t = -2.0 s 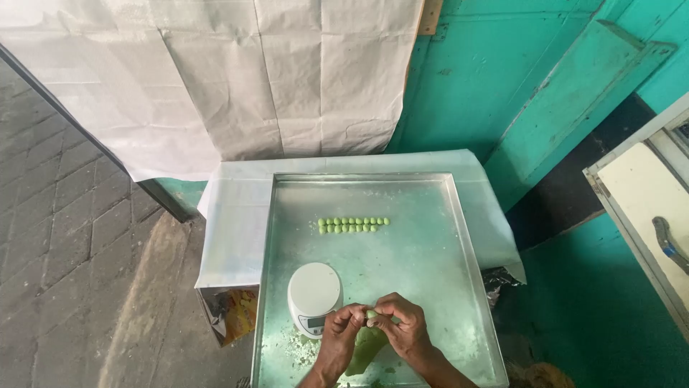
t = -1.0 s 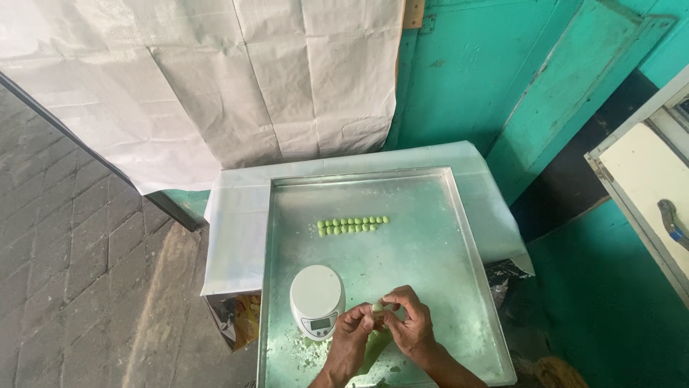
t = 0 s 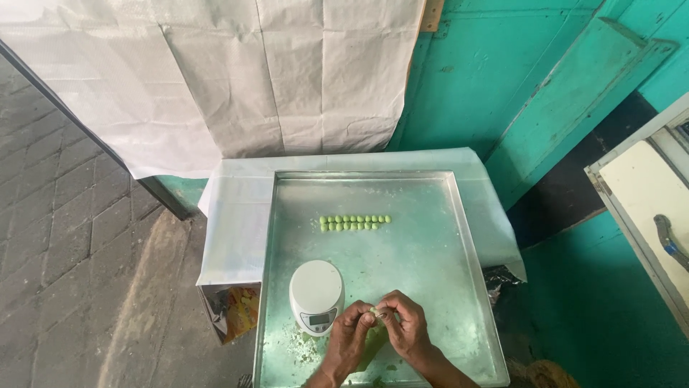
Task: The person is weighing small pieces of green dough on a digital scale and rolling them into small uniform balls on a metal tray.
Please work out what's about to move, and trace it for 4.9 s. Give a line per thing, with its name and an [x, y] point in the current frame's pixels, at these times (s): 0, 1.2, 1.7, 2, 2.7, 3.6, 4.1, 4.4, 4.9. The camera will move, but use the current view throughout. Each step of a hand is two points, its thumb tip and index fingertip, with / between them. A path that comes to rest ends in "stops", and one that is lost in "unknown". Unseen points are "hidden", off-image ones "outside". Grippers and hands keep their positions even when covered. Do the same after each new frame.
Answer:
small green dough piece: [376, 313] [382, 315] [373, 314] [380, 312] [373, 303] [362, 288] [374, 299] [381, 306] [379, 306]
left hand: [372, 315]/[380, 319] [374, 309]/[376, 309] [369, 301]/[376, 317] [375, 305]/[379, 317] [363, 306]/[377, 290] [357, 282]/[357, 278] [375, 299]/[374, 296] [376, 306]/[379, 298] [374, 309]/[379, 299]
right hand: [381, 309]/[378, 312] [385, 309]/[376, 312] [378, 316]/[378, 311] [385, 312]/[374, 312] [379, 303]/[374, 317] [364, 292]/[369, 279] [381, 299]/[369, 291] [387, 302]/[379, 293] [382, 307]/[377, 295]

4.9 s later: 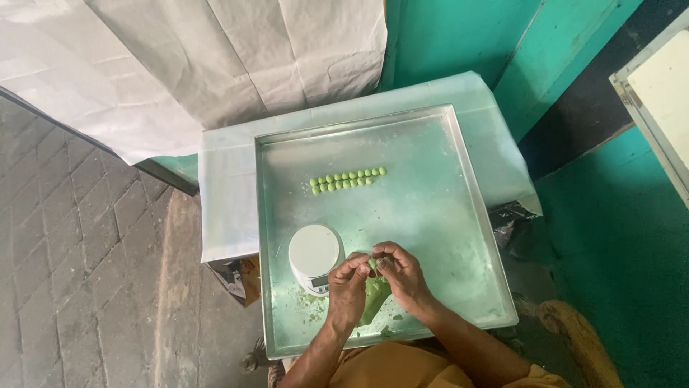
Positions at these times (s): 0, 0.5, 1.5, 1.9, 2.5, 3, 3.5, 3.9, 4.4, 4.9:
small green dough piece: [372, 264] [364, 268] [356, 272] [364, 275] [377, 266] [376, 275] [372, 279] [368, 275] [362, 276] [364, 270]
left hand: [366, 269]/[370, 258] [355, 272]/[365, 271] [345, 272]/[357, 277] [354, 274]/[359, 279] [370, 268]/[373, 275] [366, 270]/[378, 287] [360, 275]/[370, 273] [357, 274]/[365, 279] [353, 273]/[364, 287] [357, 268]/[366, 277]
right hand: [377, 264]/[372, 252] [378, 268]/[368, 263] [362, 274]/[359, 266] [364, 280]/[362, 269] [381, 267]/[372, 263] [378, 278]/[376, 268] [377, 278]/[374, 271] [371, 277]/[366, 268] [364, 282]/[361, 267] [368, 272]/[361, 263]

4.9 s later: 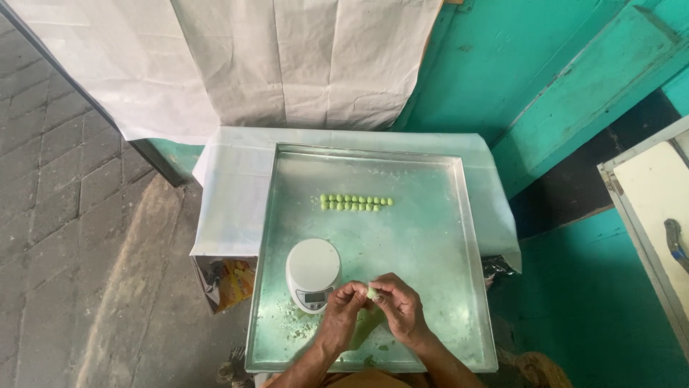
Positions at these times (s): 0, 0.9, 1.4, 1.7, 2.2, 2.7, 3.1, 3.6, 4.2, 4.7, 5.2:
small green dough piece: [372, 293] [386, 295] [378, 303] [377, 303] [370, 294] [370, 296] [369, 290] [375, 297] [377, 291] [371, 298] [372, 293]
left hand: [368, 289]/[373, 301] [382, 292]/[388, 300] [375, 298]/[381, 312] [373, 294]/[374, 306] [366, 291]/[374, 288] [369, 298]/[372, 298] [364, 286]/[367, 298] [368, 292]/[378, 304] [380, 294]/[377, 294] [359, 291]/[365, 311] [370, 298]/[379, 302]
right hand: [376, 295]/[369, 286] [385, 298]/[390, 301] [382, 303]/[376, 290] [379, 302]/[375, 297] [375, 299]/[368, 282] [374, 293]/[379, 281] [369, 299]/[368, 281] [382, 306]/[374, 281] [381, 289]/[377, 290] [371, 300]/[372, 292] [375, 291]/[370, 290]

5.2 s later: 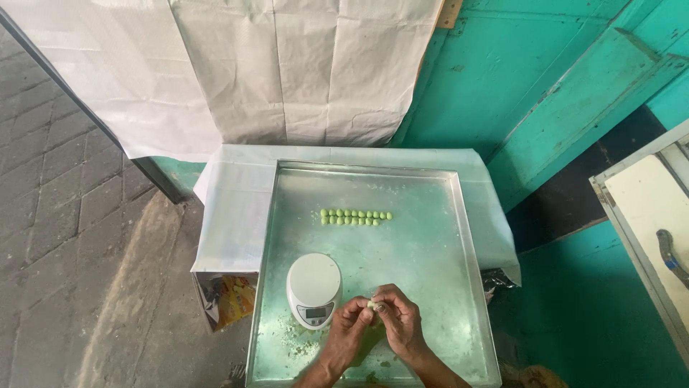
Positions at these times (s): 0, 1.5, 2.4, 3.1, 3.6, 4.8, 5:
left hand: [371, 311]/[380, 315] [378, 306]/[379, 298] [372, 307]/[376, 316] [383, 313]/[379, 292] [388, 314]/[379, 302] [374, 307]/[386, 298] [376, 309]/[382, 307]

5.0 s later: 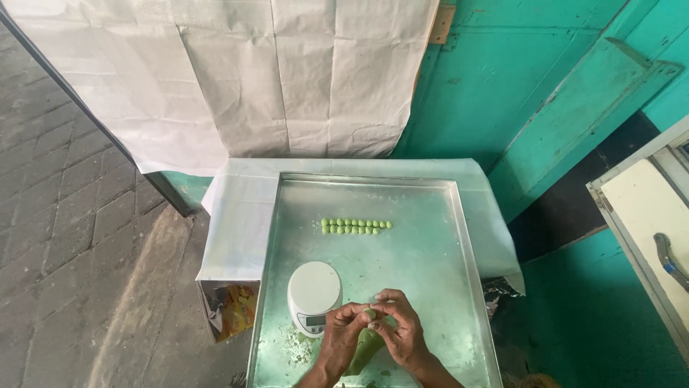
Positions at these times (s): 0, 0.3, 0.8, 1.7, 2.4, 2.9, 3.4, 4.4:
left hand: [371, 313]/[379, 311] [368, 315]/[393, 316] [371, 315]/[381, 304] [379, 320]/[382, 306] [375, 314]/[384, 297] [362, 318]/[368, 282] [362, 325]/[373, 278] [326, 303]/[342, 257]
right hand: [374, 322]/[373, 308] [371, 326]/[373, 316] [372, 325]/[379, 318] [375, 327]/[378, 318] [385, 307]/[388, 269] [379, 329]/[384, 278] [375, 328]/[390, 275] [361, 348]/[363, 294]

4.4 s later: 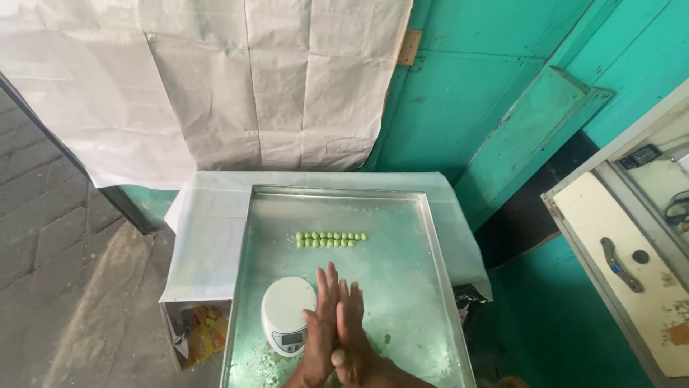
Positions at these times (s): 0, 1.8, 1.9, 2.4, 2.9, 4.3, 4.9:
left hand: [306, 314]/[321, 267] [301, 317]/[320, 270] [301, 314]/[317, 268] [313, 312]/[325, 268] [315, 311]/[326, 266] [313, 316]/[327, 267] [326, 316]/[337, 271]
right hand: [342, 359]/[344, 304] [343, 328]/[351, 281] [340, 334]/[346, 286] [348, 345]/[349, 292] [339, 342]/[342, 288] [341, 342]/[345, 290] [356, 363]/[351, 295]

